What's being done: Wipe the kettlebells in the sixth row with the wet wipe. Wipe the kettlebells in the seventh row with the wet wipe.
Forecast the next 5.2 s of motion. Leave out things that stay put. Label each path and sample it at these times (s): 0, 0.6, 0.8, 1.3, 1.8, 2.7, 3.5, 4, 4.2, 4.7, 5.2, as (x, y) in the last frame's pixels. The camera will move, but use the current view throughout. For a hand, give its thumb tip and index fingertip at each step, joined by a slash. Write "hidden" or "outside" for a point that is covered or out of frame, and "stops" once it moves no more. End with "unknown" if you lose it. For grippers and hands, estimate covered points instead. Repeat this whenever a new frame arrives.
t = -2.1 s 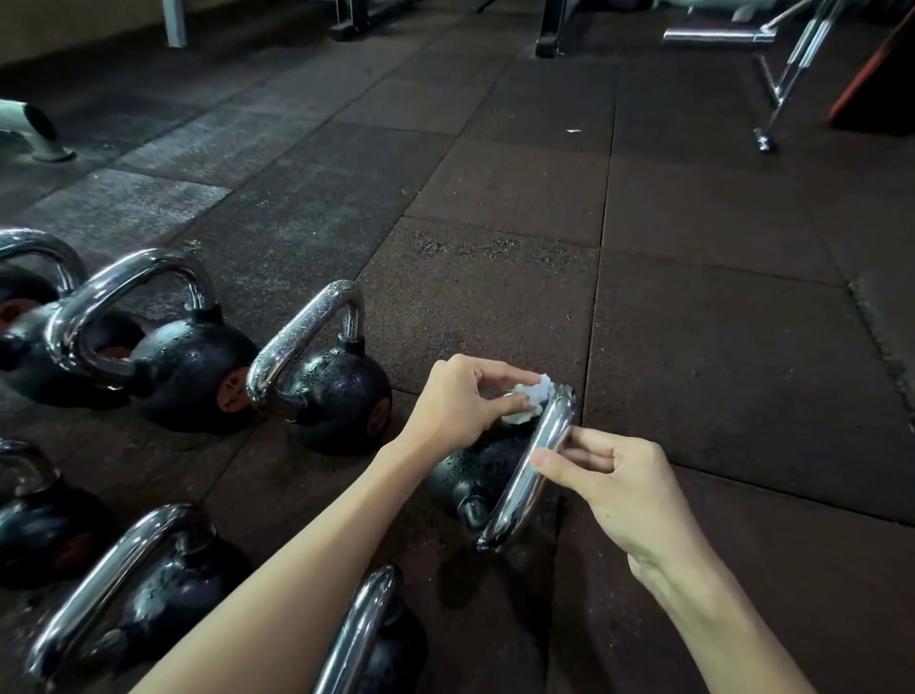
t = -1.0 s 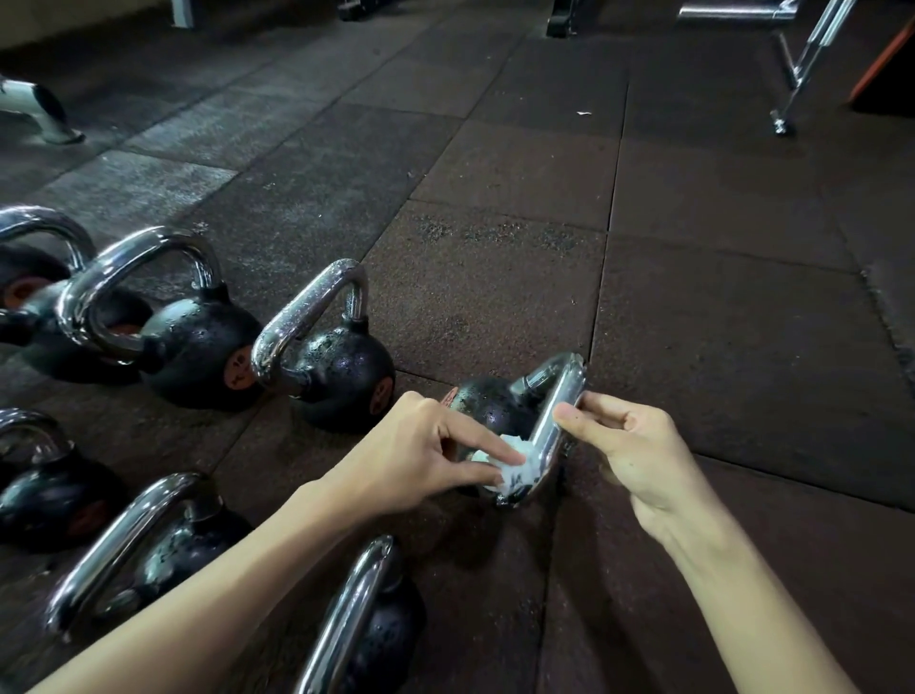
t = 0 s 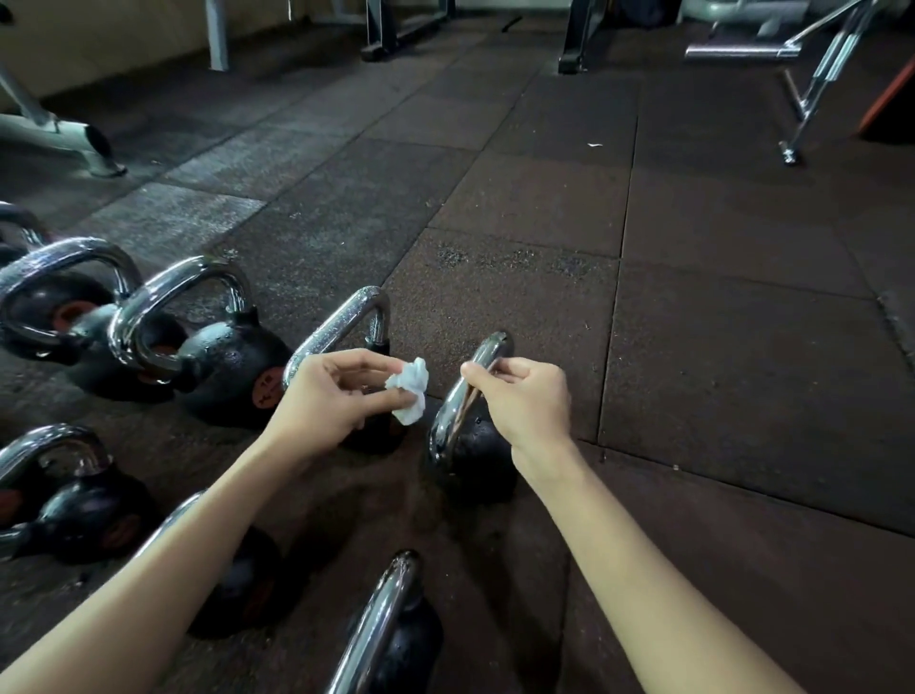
crumpled white wet wipe: (409, 391) (520, 373) (539, 368) (506, 369) (508, 366) (497, 386) (473, 434) (471, 436) (477, 431) (464, 299) (326, 307)
black kettlebell with chrome handle: (350, 372) (350, 372) (350, 372) (350, 372) (350, 372) (350, 372) (350, 372) (350, 372) (350, 372) (350, 372) (299, 364)
left hand: (416, 396)/(410, 374) (521, 367)/(516, 368) (538, 338)/(538, 375) (502, 399)/(500, 344) (496, 385)/(493, 342) (504, 380)/(495, 346) (495, 381)/(490, 349) (494, 382)/(489, 349) (498, 382)/(489, 349) (342, 339)/(321, 305) (328, 345)/(319, 331)
right hand: (463, 363)/(477, 377) (519, 393)/(530, 335) (532, 382)/(541, 346) (501, 369)/(516, 358) (501, 373)/(515, 361) (483, 396)/(494, 378) (462, 450)/(460, 429) (463, 446)/(460, 440) (476, 441)/(470, 422) (462, 316)/(471, 289) (330, 312)/(322, 296)

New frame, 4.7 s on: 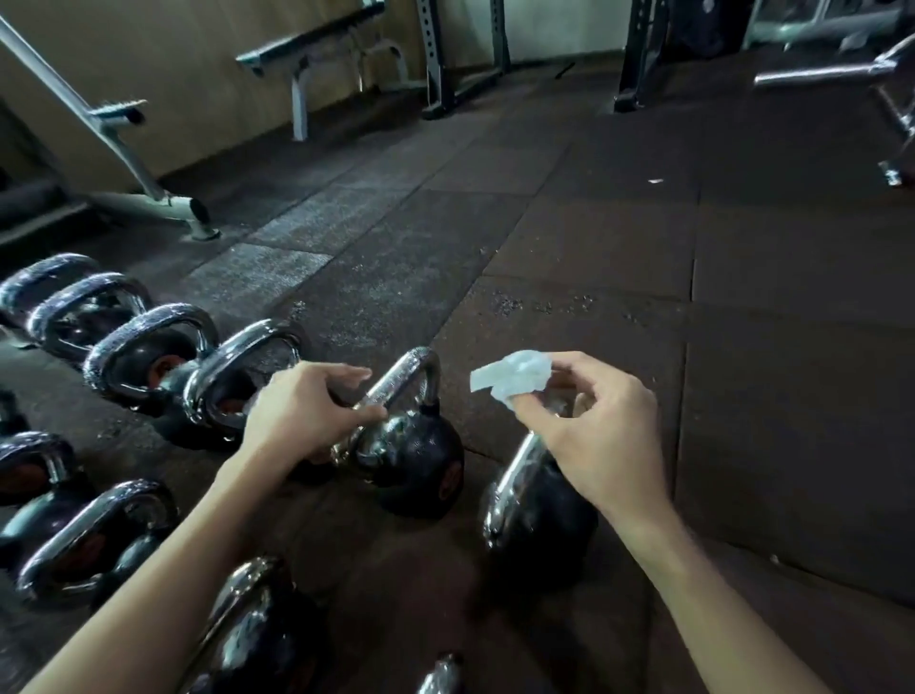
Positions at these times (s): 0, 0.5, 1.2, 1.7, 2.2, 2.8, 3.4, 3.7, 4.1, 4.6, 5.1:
crumpled white wet wipe: (513, 376) (376, 373) (391, 363) (398, 372) (401, 360) (390, 380) (401, 401) (411, 402) (441, 340) (361, 368) (333, 413)
black kettlebell with chrome handle: (406, 444) (357, 439) (363, 429) (390, 431) (392, 445) (373, 458) (375, 463) (378, 458) (402, 445) (379, 441) (392, 445)
left hand: (389, 410)/(371, 373) (376, 413)/(369, 397) (380, 412)/(367, 396) (385, 410)/(369, 397) (393, 412)/(377, 397) (347, 451)/(329, 431) (344, 460)/(327, 436) (351, 448)/(339, 428) (401, 389)/(382, 383) (370, 386)/(357, 353) (339, 417)/(335, 394)
right hand: (511, 395)/(521, 366) (380, 378)/(373, 362) (400, 361)/(391, 352) (408, 376)/(393, 362) (410, 366)/(400, 346) (392, 383)/(391, 372) (404, 416)/(398, 406) (418, 420)/(402, 407) (445, 352)/(446, 331) (364, 378)/(368, 376) (393, 407)/(371, 386)

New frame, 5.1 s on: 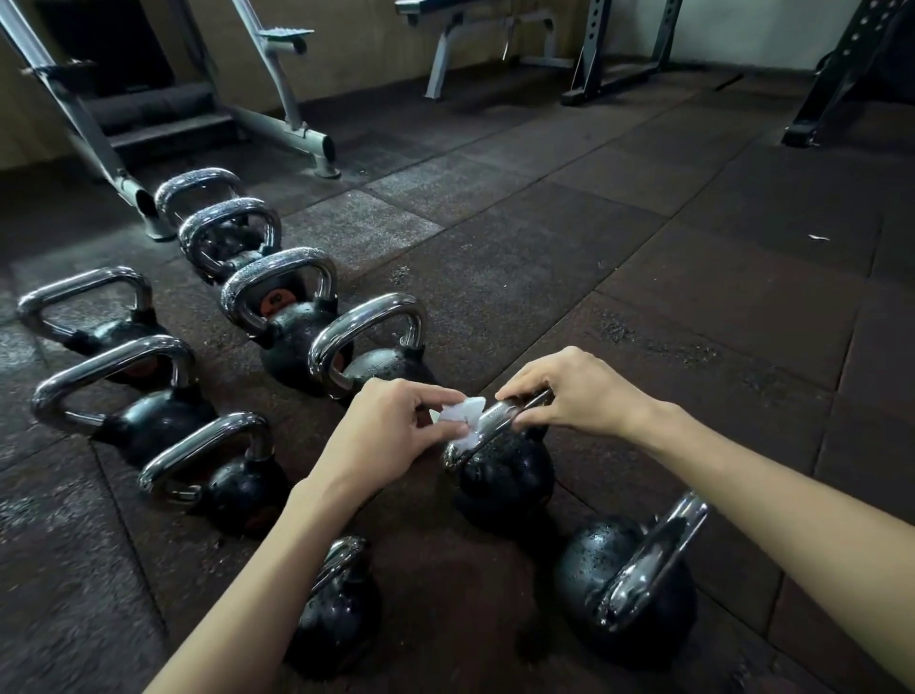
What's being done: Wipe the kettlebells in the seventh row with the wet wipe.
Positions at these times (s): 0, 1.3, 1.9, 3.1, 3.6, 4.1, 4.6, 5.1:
crumpled white wet wipe: (462, 419) (490, 423) (483, 451) (582, 394) (554, 412) (547, 397) (550, 380) (541, 378)
black kettlebell with chrome handle: (502, 464) (517, 443) (515, 448) (505, 466) (505, 462) (507, 453) stops
left hand: (469, 426)/(466, 399) (493, 434)/(478, 404) (489, 454)/(472, 429) (529, 390)/(509, 384) (522, 404)/(475, 410) (535, 398)/(485, 405) (509, 414)/(505, 409) (515, 405)/(507, 406)
right hand: (515, 426)/(496, 396) (559, 390)/(542, 362) (546, 393)/(531, 361) (568, 405)/(584, 385) (550, 410)/(556, 414) (534, 412)/(546, 399) (542, 384)/(552, 382) (533, 388)/(543, 376)

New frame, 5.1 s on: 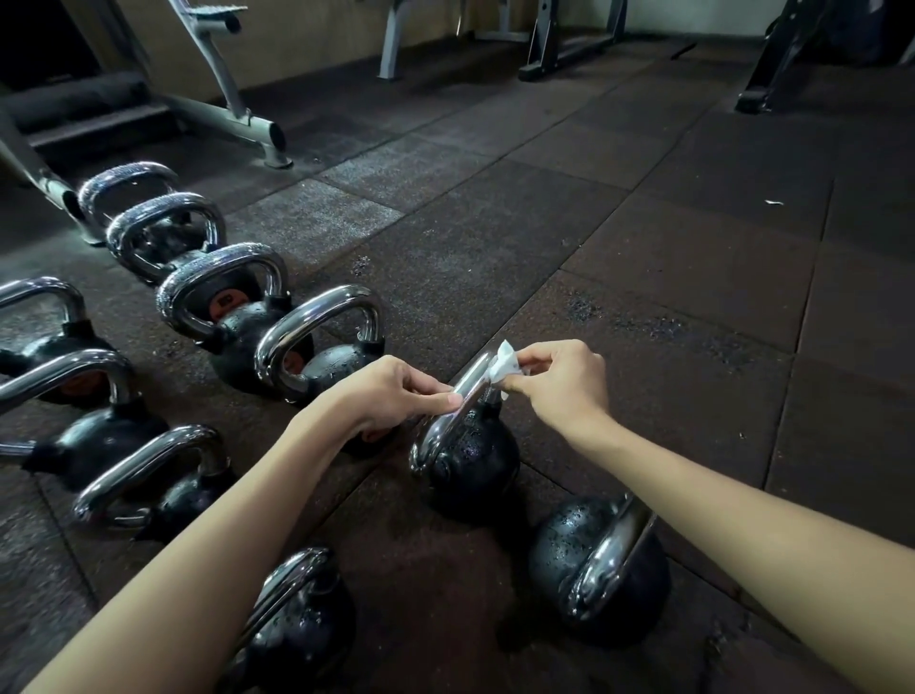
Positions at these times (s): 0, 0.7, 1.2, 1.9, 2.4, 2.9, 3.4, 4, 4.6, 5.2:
crumpled white wet wipe: (502, 365) (463, 426) (440, 462) (445, 477) (424, 423) (416, 423) (382, 402) (443, 399) (497, 404) (502, 397)
black kettlebell with chrome handle: (469, 444) (456, 454) (454, 455) (449, 456) (436, 474) (436, 474) (452, 456) (467, 469) stops
left hand: (473, 396)/(467, 397) (469, 411)/(460, 397) (453, 409)/(449, 399) (449, 405)/(446, 401) (438, 414)/(443, 433) (417, 422)/(426, 425) (390, 408)/(388, 386) (450, 411)/(450, 384) (509, 414)/(509, 395) (502, 411)/(506, 389)
right hand: (494, 376)/(504, 362) (450, 430)/(465, 421) (426, 475)/(445, 462) (433, 481)/(449, 468) (435, 444)/(444, 415) (420, 439)/(429, 381) (434, 392)/(465, 397) (485, 451)/(502, 436) (482, 450)/(496, 439) (486, 456)/(498, 432)

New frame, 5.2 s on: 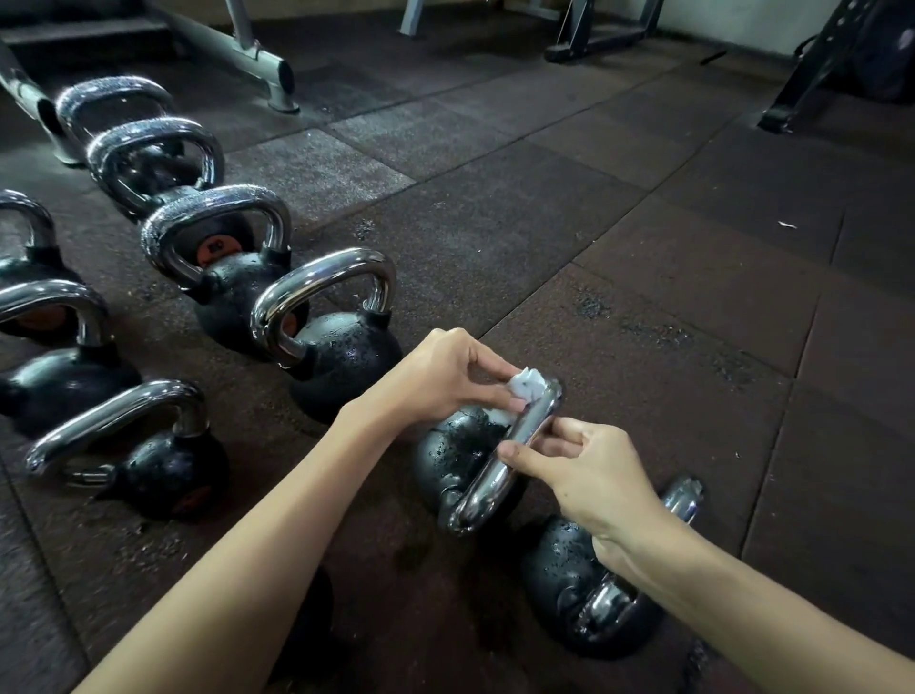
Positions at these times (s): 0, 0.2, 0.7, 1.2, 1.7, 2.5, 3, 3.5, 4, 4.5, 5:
crumpled white wet wipe: (522, 391) (516, 404) (524, 391) (482, 452) (439, 477) (388, 391) (479, 389) (518, 395) (499, 387) (507, 378) (512, 375)
black kettlebell with chrome handle: (479, 458) (476, 463) (478, 458) (479, 454) (478, 452) (464, 445) (467, 456) (474, 446) (465, 445) (468, 444) (473, 446)
left hand: (520, 405)/(526, 382) (520, 417)/(529, 401) (526, 390)/(531, 378) (472, 460)/(480, 437) (443, 479)/(459, 459) (393, 396)/(394, 386) (480, 391)/(477, 391) (492, 406)/(491, 364) (488, 402)/(485, 364) (486, 402)/(481, 366) (472, 427)/(483, 368)
right hand: (501, 453)/(514, 427) (504, 458)/(516, 428) (507, 441)/(516, 426) (499, 426)/(531, 406) (502, 419)/(518, 420) (457, 386)/(483, 384) (479, 414)/(470, 345) (499, 399)/(532, 399) (496, 387)/(504, 386) (500, 373)/(512, 374) (482, 386)/(503, 378)

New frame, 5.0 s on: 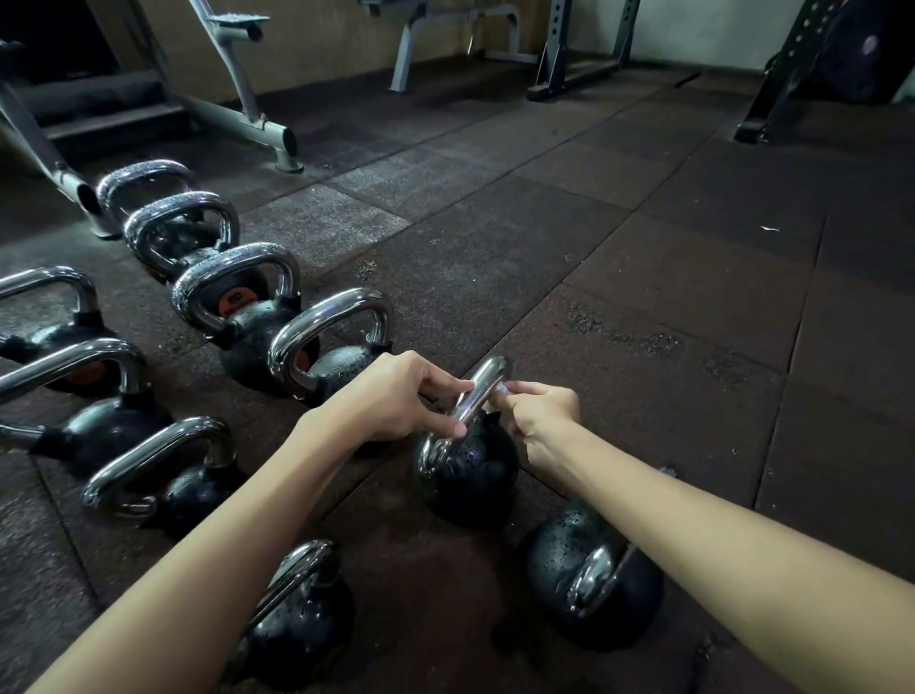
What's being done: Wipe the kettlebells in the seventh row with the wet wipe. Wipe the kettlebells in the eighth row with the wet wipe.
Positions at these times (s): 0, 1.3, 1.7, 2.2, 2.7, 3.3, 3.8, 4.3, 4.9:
crumpled white wet wipe: (502, 389) (478, 423) (458, 446) (457, 468) (460, 461) (456, 463) (483, 467) (471, 328) (346, 271)
left hand: (465, 435)/(472, 384) (466, 434)/(470, 388) (466, 436)/(470, 391) (464, 430)/(467, 387) (465, 434)/(469, 389) (465, 437)/(470, 389) (465, 436)/(472, 387) (366, 320)/(375, 305) (329, 315)/(313, 307)
right hand: (475, 401)/(494, 392) (468, 428)/(475, 411) (449, 463)/(443, 437) (456, 478)/(447, 452) (449, 467)/(444, 451) (448, 467)/(443, 459) (489, 479)/(470, 460) (465, 338)/(463, 322) (351, 283)/(344, 269)

